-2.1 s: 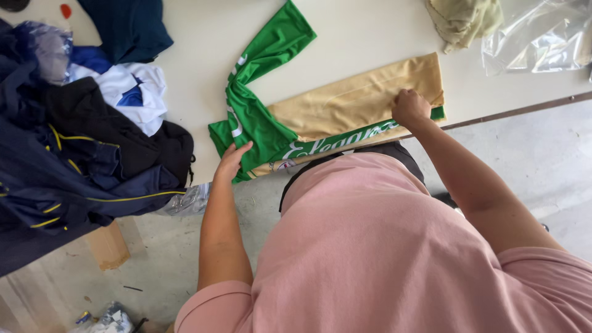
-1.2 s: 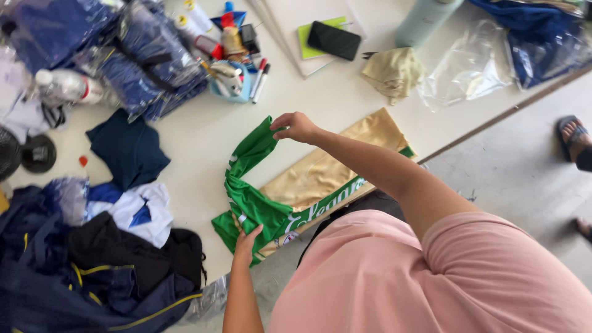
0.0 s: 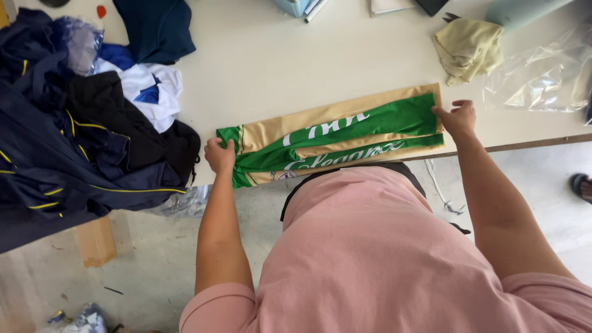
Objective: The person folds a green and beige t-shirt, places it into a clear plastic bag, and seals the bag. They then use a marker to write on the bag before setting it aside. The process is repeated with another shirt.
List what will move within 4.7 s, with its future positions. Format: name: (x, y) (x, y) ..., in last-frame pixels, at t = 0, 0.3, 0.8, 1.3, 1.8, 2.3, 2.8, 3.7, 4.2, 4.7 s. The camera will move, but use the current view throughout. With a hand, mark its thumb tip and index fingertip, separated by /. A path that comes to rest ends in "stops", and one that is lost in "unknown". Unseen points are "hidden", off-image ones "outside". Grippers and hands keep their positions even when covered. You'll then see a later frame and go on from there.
green and beige shirt: (331, 135) (340, 133) (337, 119) (343, 120) (349, 116) (348, 108) (337, 113) (313, 111) (310, 112) (306, 116)
clear plastic bag: (538, 76) (538, 76) (538, 76) (538, 76) (538, 76) (538, 76) (538, 76) (538, 76) (538, 76) (507, 70)
left hand: (232, 141)/(220, 141) (238, 136)/(223, 132) (287, 133)/(283, 127) (349, 134)/(347, 126) (350, 131)/(347, 122) (303, 119)/(324, 121) (326, 126)/(328, 123) (289, 111)/(282, 114) (291, 135)/(279, 126) (301, 139)/(291, 128)
right hand: (432, 109)/(456, 103) (431, 103)/(446, 101) (396, 93)/(406, 73) (373, 117)/(375, 90) (407, 97)/(417, 99) (368, 93)/(377, 89) (343, 113)/(342, 87) (333, 93)/(333, 70) (386, 101)/(403, 72) (501, 93)/(509, 83)

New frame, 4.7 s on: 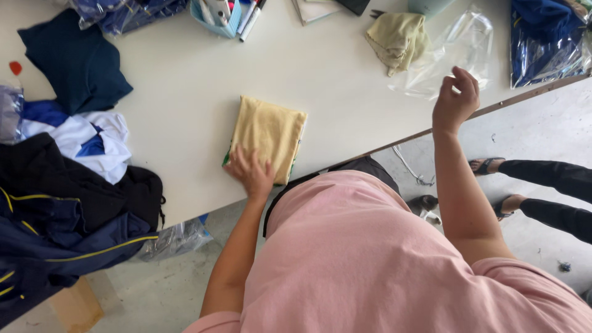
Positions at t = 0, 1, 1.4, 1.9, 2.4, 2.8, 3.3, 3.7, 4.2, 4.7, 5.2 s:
green and beige shirt: (267, 139) (253, 159) (253, 159) (253, 159) (253, 159) (253, 159) (253, 159) (253, 159) (271, 152) (300, 137) (311, 137)
clear plastic bag: (449, 57) (292, 117) (289, 131) (249, 136) (303, 70) (311, 77) (318, 82) (275, 102) (202, 117) (221, 117) (225, 120)
left hand: (269, 160)/(256, 151) (274, 126)/(266, 131) (228, 125)/(226, 134) (268, 106)/(258, 104) (300, 149)/(294, 123) (292, 138)/(278, 120) (273, 130)/(269, 121) (237, 132)/(233, 131) (198, 159)/(190, 160) (247, 168)/(239, 170) (258, 171)/(250, 173)
right hand: (447, 81)/(452, 71) (327, 133)/(347, 94) (346, 127)/(351, 97) (306, 159)/(315, 102) (359, 118)/(365, 99) (348, 126)/(354, 103) (527, 50)/(578, 30) (344, 135)/(346, 139) (301, 154)/(305, 153) (312, 151)/(311, 124) (289, 142)/(291, 112)

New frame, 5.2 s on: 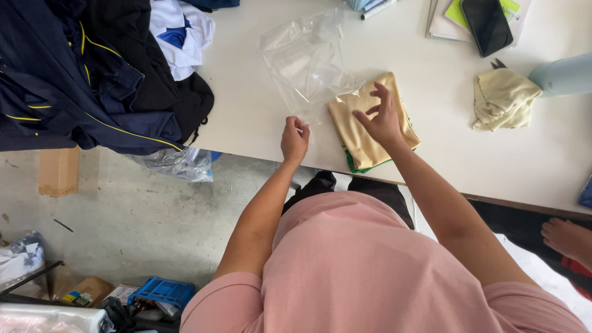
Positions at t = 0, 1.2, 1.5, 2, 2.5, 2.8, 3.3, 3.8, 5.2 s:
green and beige shirt: (370, 122) (370, 122) (370, 122) (370, 122) (370, 122) (370, 122) (370, 122) (370, 122) (354, 128)
clear plastic bag: (308, 63) (330, 34) (336, 45) (337, 43) (333, 56) (337, 68) (349, 63) (355, 61) (337, 57)
left hand: (307, 126)/(298, 124) (313, 95)/(310, 96) (319, 100)/(309, 97) (318, 93)/(307, 87) (324, 113)/(307, 98) (332, 131)/(315, 115) (337, 139)/(325, 118) (337, 128)/(330, 119) (316, 122)/(310, 114)
right hand: (358, 115)/(376, 90) (386, 65)/(392, 66) (387, 68)/(397, 67) (386, 68)/(393, 65) (389, 76)/(402, 77) (396, 98)/(407, 96) (403, 106)/(402, 93) (396, 115)/(394, 106) (377, 111)/(377, 111)

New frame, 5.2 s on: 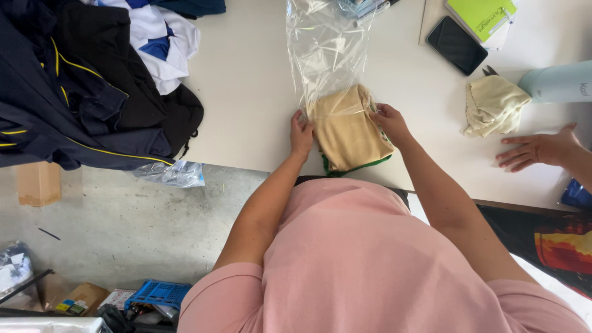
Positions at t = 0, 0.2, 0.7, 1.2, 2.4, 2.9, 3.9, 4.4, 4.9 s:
green and beige shirt: (350, 130) (354, 138) (355, 145) (354, 133) (352, 133) (353, 135) (339, 136) (336, 132) (339, 129)
clear plastic bag: (331, 56) (346, 68) (346, 85) (344, 74) (324, 76) (309, 88) (300, 85) (308, 80) (299, 84)
left hand: (310, 123)/(304, 114) (322, 132)/(319, 135) (333, 158)/(323, 163) (320, 130)/(318, 135) (321, 121)/(317, 127) (313, 124)/(336, 122) (328, 161)/(322, 154) (318, 147)/(320, 146) (329, 144)/(337, 144)
right hand: (373, 112)/(372, 111) (380, 124)/(387, 131) (387, 131)/(389, 136) (384, 132)/(386, 131) (367, 152)/(363, 144) (362, 149)/(353, 137) (369, 132)/(373, 123) (372, 129)/(368, 131) (388, 146)/(350, 142)

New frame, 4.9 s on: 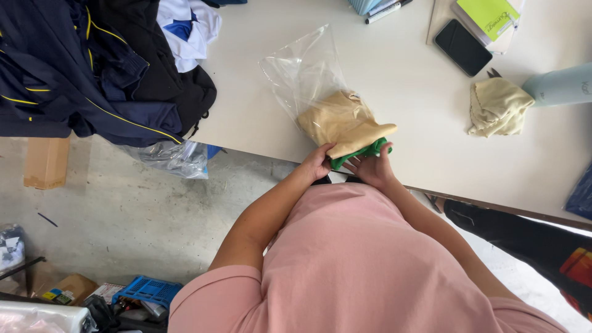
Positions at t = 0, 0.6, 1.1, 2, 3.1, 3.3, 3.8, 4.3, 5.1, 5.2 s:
green and beige shirt: (345, 128) (347, 130) (377, 115) (387, 150) (370, 160) (352, 119) (364, 125) (357, 113) (324, 89) (325, 89)
clear plastic bag: (310, 81) (310, 84) (324, 111) (365, 147) (377, 101) (339, 89) (347, 83) (350, 82) (326, 96) (327, 97)
left hand: (334, 142)/(342, 143) (300, 130)/(314, 133) (362, 146)/(373, 176) (338, 163)/(371, 119) (429, 139)/(425, 135) (423, 164)/(438, 150) (332, 141)/(330, 145) (330, 150)/(332, 143) (319, 176)/(321, 168) (319, 175)/(321, 167)
right hand: (392, 141)/(355, 139) (364, 139)/(360, 136) (392, 114)/(393, 106) (402, 153)/(396, 144) (361, 150)/(360, 149) (375, 148)/(380, 129) (381, 147)/(376, 140) (367, 139)/(366, 131) (349, 116)/(347, 109) (352, 121)/(348, 114)

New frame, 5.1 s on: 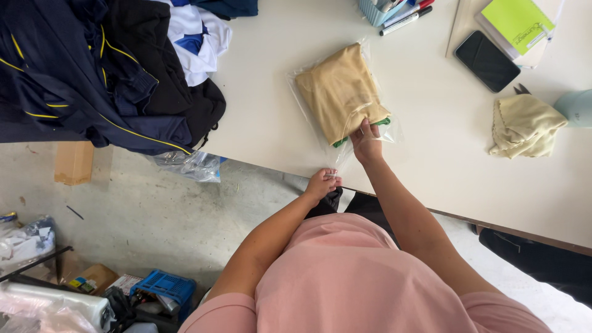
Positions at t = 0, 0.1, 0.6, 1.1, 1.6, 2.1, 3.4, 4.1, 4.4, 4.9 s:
green and beige shirt: (341, 93) (342, 94) (338, 93) (337, 89) (332, 87) (336, 83) stops
clear plastic bag: (343, 100) (345, 101) (342, 104) (339, 103) (338, 113) (337, 101) (339, 94) (342, 104) stops
left hand: (334, 181)/(336, 173) (333, 180)/(336, 172) (332, 185)/(327, 181) (327, 125)/(319, 104) (338, 148)/(332, 107) (300, 154)/(306, 148) (303, 143)/(300, 141) (305, 134)/(300, 134) (305, 129)/(301, 130) (304, 126)/(301, 122)
right hand: (366, 122)/(365, 115) (369, 127)/(365, 120) (364, 150)/(356, 143) (385, 137)/(385, 139) (345, 120)/(349, 94) (393, 142)/(386, 137) (378, 147)/(377, 143) (385, 125)/(382, 131) (380, 117)/(383, 127) (384, 109)/(384, 108)

